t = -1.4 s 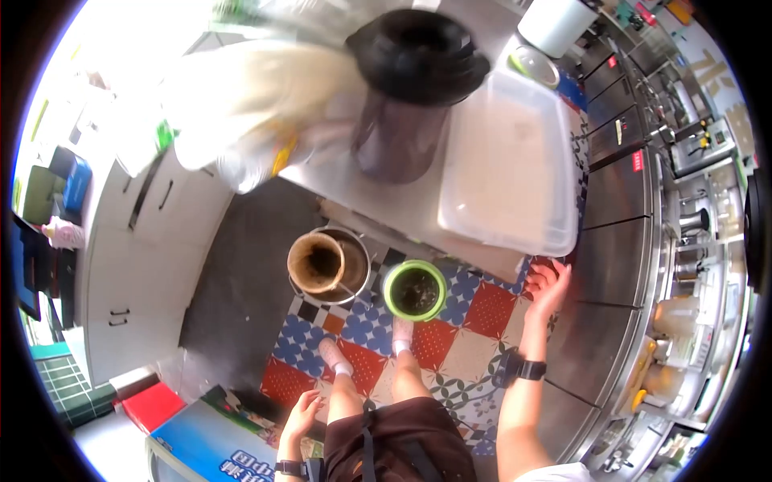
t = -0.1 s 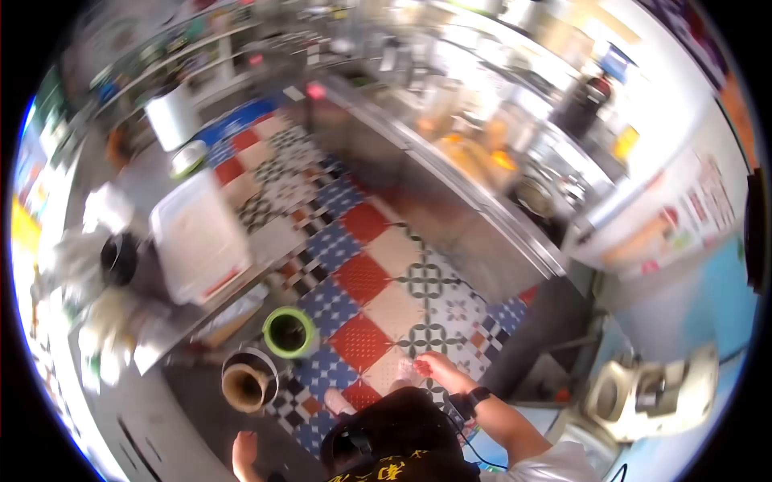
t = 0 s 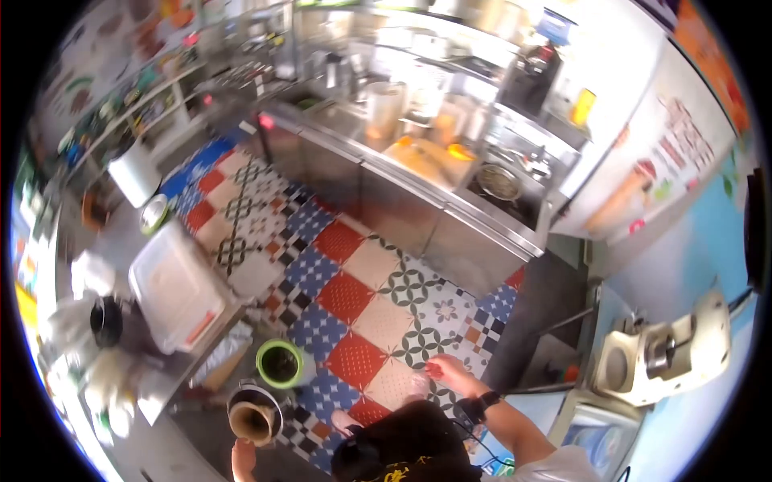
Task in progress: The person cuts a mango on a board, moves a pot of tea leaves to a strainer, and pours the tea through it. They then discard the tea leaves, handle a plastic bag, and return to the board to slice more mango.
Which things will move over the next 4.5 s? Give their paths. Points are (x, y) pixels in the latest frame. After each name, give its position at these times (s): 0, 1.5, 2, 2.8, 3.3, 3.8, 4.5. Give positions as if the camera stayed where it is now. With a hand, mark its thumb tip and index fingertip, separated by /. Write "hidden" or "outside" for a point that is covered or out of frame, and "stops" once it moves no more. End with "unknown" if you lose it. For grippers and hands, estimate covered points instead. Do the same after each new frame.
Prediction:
long metal spoon: hidden (514, 176) hidden hidden (510, 158) (537, 177) hidden
left hand: (254, 441)/(249, 442) (467, 190)/(468, 191) (474, 172)/(472, 172) (465, 175)/(465, 174) (472, 171)/(470, 169) (477, 165)/(474, 166) (474, 184)/(473, 187)
right hand: (433, 361)/(430, 363) (519, 180)/(522, 187) (519, 174)/(520, 176) (505, 183)/(507, 184) (517, 160)/(522, 161) (550, 185)/(551, 190) (521, 206)/(520, 209)

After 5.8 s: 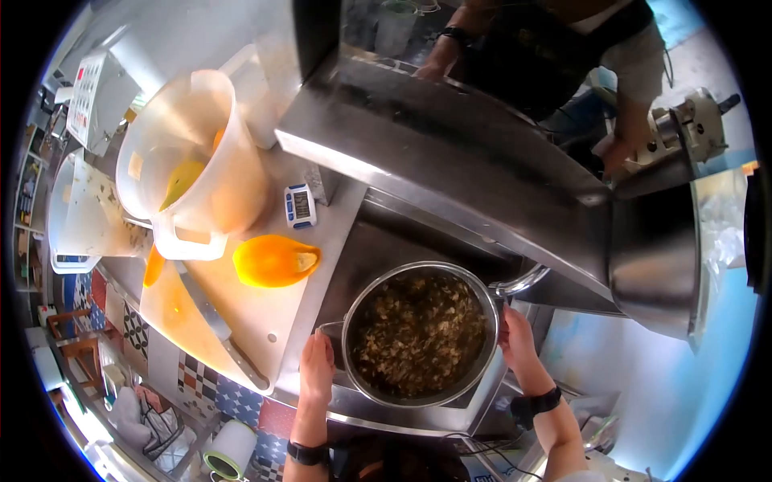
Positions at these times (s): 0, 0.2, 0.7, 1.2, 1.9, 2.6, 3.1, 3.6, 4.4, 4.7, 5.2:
steel pot of tea leaves: (420, 334) (427, 344) (453, 369) (478, 433) outside outside outside outside outside outside outside
left hand: (315, 331)/(328, 346) (320, 334)/(331, 351) (347, 351)/(355, 367) (347, 432)/(358, 440) outside outside outside outside outside outside outside
right hand: (507, 305)/(499, 315) (515, 320)/(509, 333) (537, 353)/(533, 366) (579, 398)/(575, 412) outside outside outside outside outside outside outside

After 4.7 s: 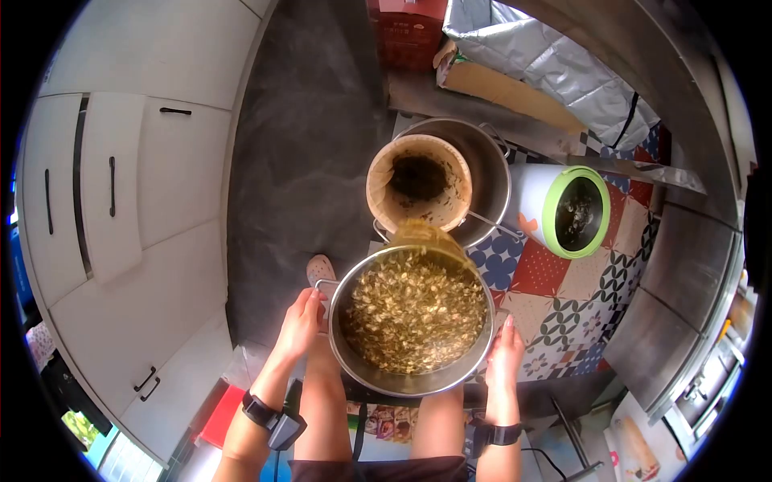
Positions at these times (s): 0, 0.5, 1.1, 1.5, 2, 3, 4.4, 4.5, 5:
steel pot of tea leaves: (411, 319) (413, 308) (415, 297) (418, 294) (415, 292) (410, 290) (401, 321) (399, 320) (395, 301)
left hand: (315, 292)/(324, 301) (320, 276)/(328, 284) (330, 262)/(332, 269) (334, 253)/(331, 262) (335, 250)/(332, 258) (334, 249)/(333, 256) (332, 289)/(332, 299) (332, 294)/(333, 301) (342, 293)/(340, 286)
right hand: (512, 318)/(500, 335) (510, 304)/(500, 322) (508, 300)/(494, 314) (508, 294)/(493, 307) (501, 295)/(493, 308) (494, 292)/(488, 306) (482, 327)/(472, 337) (478, 324)/(466, 334) (458, 301)/(448, 308)

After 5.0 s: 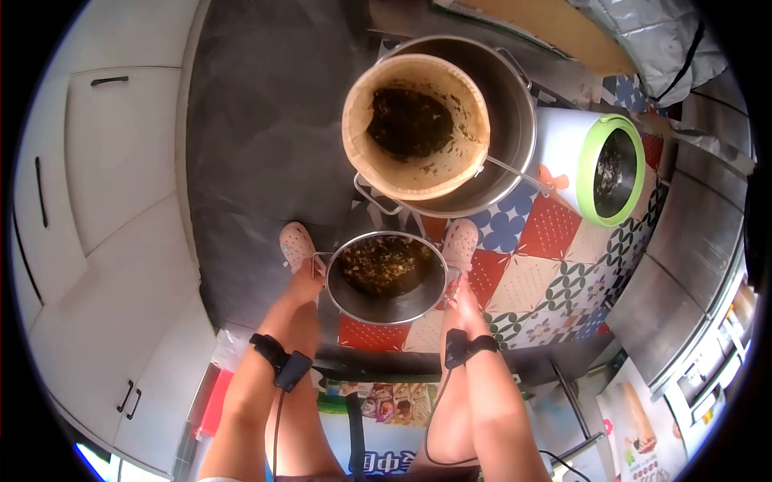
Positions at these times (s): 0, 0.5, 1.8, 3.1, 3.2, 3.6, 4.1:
steel pot of tea leaves: (386, 277) (388, 270) (379, 264) (383, 267) (381, 265) (383, 301) (398, 353)
cloth strainer with wire handle: (415, 127) (415, 127) (415, 141) (422, 143) stops
left hand: (319, 274)/(316, 263) (324, 267)/(317, 247) (358, 184)/(353, 176) (314, 242)/(325, 253) (314, 239)/(323, 251) (306, 271)/(317, 288) (302, 291)/(313, 317)
right hand: (464, 274)/(451, 281) (455, 270)/(460, 272) (473, 109)/(492, 117) (461, 272)/(447, 282) (460, 273)/(445, 281) (476, 298)/(462, 306) (510, 324)/(513, 311)

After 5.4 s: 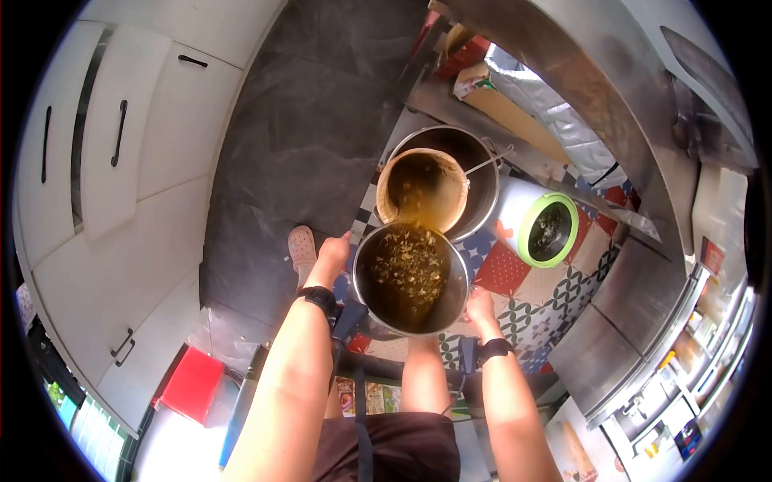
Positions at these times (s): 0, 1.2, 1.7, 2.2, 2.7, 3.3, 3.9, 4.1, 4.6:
steel pot of tea leaves: (410, 278) (415, 275) (411, 272) (412, 268) (412, 269) (412, 272) (423, 269) (429, 264) (450, 241)
left hand: (349, 230)/(346, 251) (352, 229)/(357, 245) (350, 235)/(356, 243) (351, 228)/(358, 235) (350, 231)/(358, 237) (367, 213)/(363, 222) (385, 201)/(374, 206) stops
right hand: (473, 296)/(470, 291) (478, 286)/(475, 287) (477, 285)/(477, 288) (479, 275)/(484, 280) (484, 272)/(486, 276) (486, 269)/(485, 267) (491, 237)/(490, 237) (495, 221)/(496, 218) (499, 178)/(501, 170)

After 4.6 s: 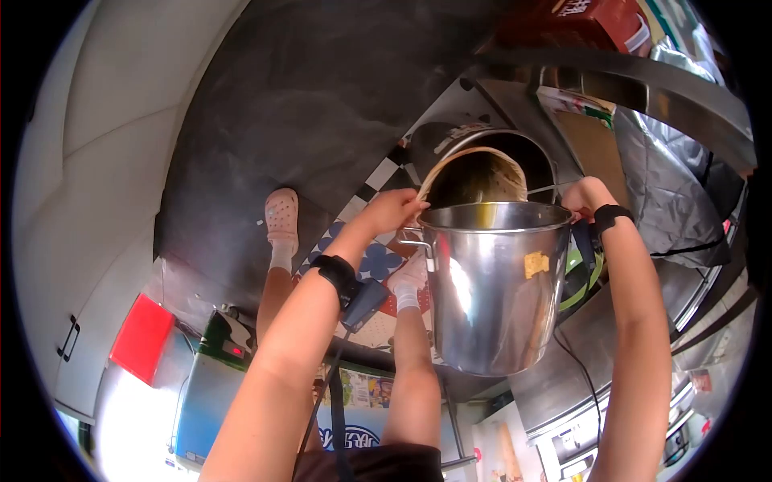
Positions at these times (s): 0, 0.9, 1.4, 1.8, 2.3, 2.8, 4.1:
steel pot of tea leaves: (495, 284) (507, 280) (507, 280) (503, 279) (499, 280) (498, 278) (485, 267)
cloth strainer with wire handle: (473, 184) (471, 182) (469, 183) (471, 183) (473, 183) (472, 180) (449, 171)
right hand: (564, 222)/(574, 217) (568, 208)/(573, 204) (570, 206)/(573, 200) (570, 219)/(576, 218) (574, 231)/(578, 237) (569, 191)/(567, 208) (440, 140)/(480, 162)

